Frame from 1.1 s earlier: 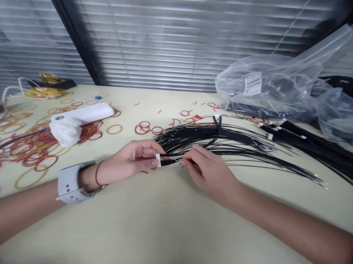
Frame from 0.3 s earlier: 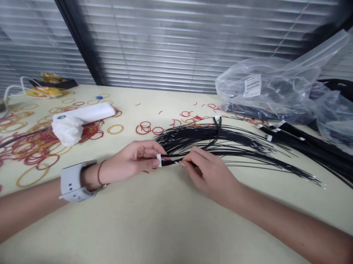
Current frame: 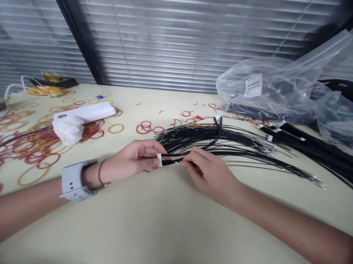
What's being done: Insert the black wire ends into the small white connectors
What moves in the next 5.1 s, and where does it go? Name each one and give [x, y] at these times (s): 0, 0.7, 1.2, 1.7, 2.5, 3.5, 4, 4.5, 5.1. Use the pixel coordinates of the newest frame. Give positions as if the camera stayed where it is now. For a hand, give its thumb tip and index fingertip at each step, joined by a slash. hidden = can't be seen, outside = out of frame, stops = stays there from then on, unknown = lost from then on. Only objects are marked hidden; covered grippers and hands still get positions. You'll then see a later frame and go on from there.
black wire harness with white connector: [166, 160] [166, 160] [166, 160] [167, 162] [169, 168] stops
left hand: [164, 162]/[166, 157] [164, 162]/[166, 156] [164, 162]/[166, 157] [165, 164]/[169, 160] [168, 170]/[172, 164] [169, 170]/[175, 166] [168, 172]/[175, 168] stops
right hand: [187, 162]/[186, 168] [188, 163]/[186, 168] [187, 163]/[185, 167] [186, 163]/[184, 168] [180, 167]/[178, 171] [179, 170]/[173, 163] [177, 172]/[173, 164] [178, 172]/[172, 167] [177, 174]/[173, 162]

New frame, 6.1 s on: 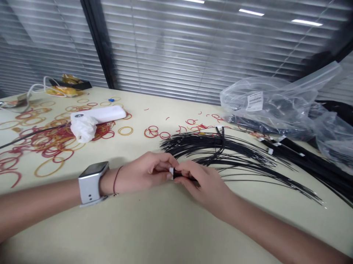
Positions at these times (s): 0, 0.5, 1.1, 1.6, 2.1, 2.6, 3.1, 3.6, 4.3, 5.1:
black wire harness with white connector: [176, 173] [174, 173] [171, 153] [169, 149] [170, 149] [172, 151] [172, 150] [170, 152] [174, 155] [171, 153]
small bunch of loose black wires: [259, 170] [260, 169] [259, 168] [255, 165] stops
left hand: [175, 176]/[180, 174] [175, 178]/[178, 175] [168, 153]/[169, 147] [166, 149]/[167, 143] [167, 149]/[167, 143] [168, 151]/[168, 141] [169, 152]/[168, 143] [168, 154]/[170, 146] [171, 155]/[173, 149] [168, 154]/[170, 148]
right hand: [180, 177]/[177, 172] [181, 179]/[176, 179] [197, 169]/[191, 165] [204, 164]/[202, 169] [200, 165]/[196, 168] [203, 157]/[197, 156] [205, 165]/[198, 165] [186, 157]/[175, 150] [185, 156]/[176, 145] [198, 165]/[199, 173]

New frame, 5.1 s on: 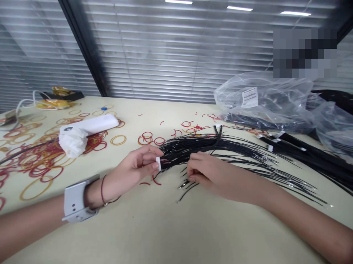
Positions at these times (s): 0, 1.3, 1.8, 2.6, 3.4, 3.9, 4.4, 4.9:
black wire harness with white connector: [165, 162] [166, 162] [168, 168] [167, 170] [168, 171] stops
left hand: [162, 163]/[163, 156] [163, 164]/[163, 157] [166, 169]/[167, 162] [167, 172]/[168, 165] [167, 173]/[170, 166] [166, 173]/[169, 165] [166, 174]/[168, 166] [164, 174]/[170, 168]
right hand: [194, 173]/[196, 182] [196, 164]/[190, 168] [179, 167]/[177, 171] [180, 171]/[175, 173] [178, 172]/[172, 172] [179, 169]/[172, 162] [178, 168]/[172, 162] [177, 170]/[171, 167]

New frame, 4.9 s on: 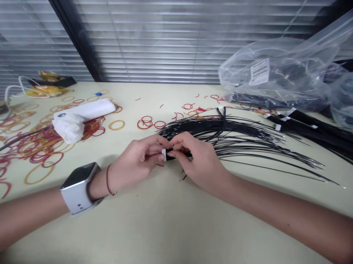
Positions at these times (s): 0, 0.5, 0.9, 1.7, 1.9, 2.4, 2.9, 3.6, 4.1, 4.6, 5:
black wire harness with white connector: [169, 154] [169, 148] [200, 97] hidden hidden hidden hidden hidden hidden hidden hidden
black wire harness with white connector: hidden hidden hidden hidden [215, 84] [174, 99] [166, 130] [166, 148] [168, 150] [168, 152] [170, 155]
single black wire: [259, 155] [266, 158] hidden hidden hidden hidden hidden hidden hidden hidden hidden
single black wire: hidden hidden hidden hidden hidden hidden hidden [271, 153] [267, 153] [267, 164] [267, 166]
left hand: [165, 156]/[171, 149] [166, 151]/[170, 141] [168, 140]/[169, 127] [228, 127]/[220, 116] [229, 99]/[213, 82] [172, 97]/[168, 102] [167, 130]/[167, 128] [165, 151]/[167, 144] [167, 152]/[170, 146] [168, 153]/[172, 148] [171, 158]/[174, 152]
right hand: [177, 151]/[172, 148] [178, 153]/[169, 148] [202, 111]/[197, 106] unknown

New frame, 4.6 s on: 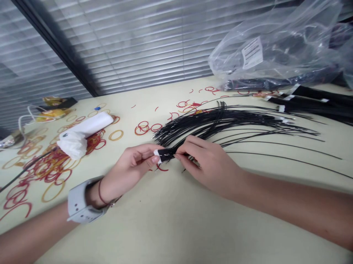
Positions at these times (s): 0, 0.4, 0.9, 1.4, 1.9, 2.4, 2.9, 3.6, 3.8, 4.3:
black wire harness with white connector: [164, 155] [167, 158] [168, 159] stops
single black wire: [265, 153] [265, 156] [265, 157] [266, 158] [265, 159] [265, 159] [266, 161] [265, 162] [267, 162] [270, 163]
left hand: [163, 156]/[168, 150] [167, 161]/[171, 154] [167, 161]/[174, 155] [167, 162]/[175, 154] [167, 162]/[175, 154] [166, 162]/[175, 153] [166, 161]/[174, 153] [166, 162]/[175, 154] [167, 163]/[176, 156] unknown
right hand: [181, 155]/[180, 159] [180, 156]/[179, 159] [178, 156]/[177, 161] [177, 158]/[176, 163] [176, 157]/[177, 163] [176, 158]/[176, 162] [178, 158]/[176, 161] [179, 159]/[177, 162] [176, 159]/[175, 163] [174, 158]/[175, 163]

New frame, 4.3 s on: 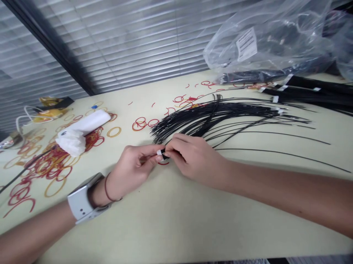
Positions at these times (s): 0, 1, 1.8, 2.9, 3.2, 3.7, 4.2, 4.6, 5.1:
black wire harness with white connector: [165, 153] [167, 152] [165, 152] [166, 155] [166, 155] [162, 145] [161, 144] [162, 145] [163, 147]
single black wire: hidden hidden hidden hidden hidden hidden hidden [255, 142] [258, 135]
right hand: [170, 150]/[171, 155] [183, 154]/[170, 150] [182, 153]/[170, 147] [178, 153]/[169, 153] [178, 152]/[168, 156] [187, 153]/[179, 156] [186, 153]/[181, 156] [190, 151]/[182, 155] [184, 146]/[181, 149]

